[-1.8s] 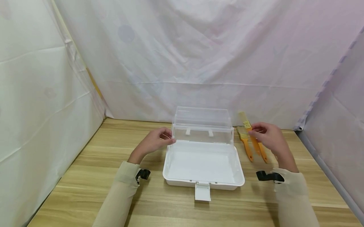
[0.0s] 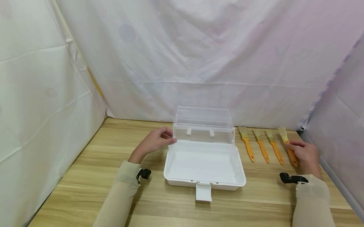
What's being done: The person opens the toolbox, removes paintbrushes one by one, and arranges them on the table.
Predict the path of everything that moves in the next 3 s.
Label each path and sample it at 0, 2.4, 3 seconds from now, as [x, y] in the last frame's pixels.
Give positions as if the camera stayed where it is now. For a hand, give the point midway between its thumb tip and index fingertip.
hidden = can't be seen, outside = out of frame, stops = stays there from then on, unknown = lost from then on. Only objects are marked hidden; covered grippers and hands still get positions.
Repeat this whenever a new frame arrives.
right hand: [293, 144] [295, 144] [285, 127]

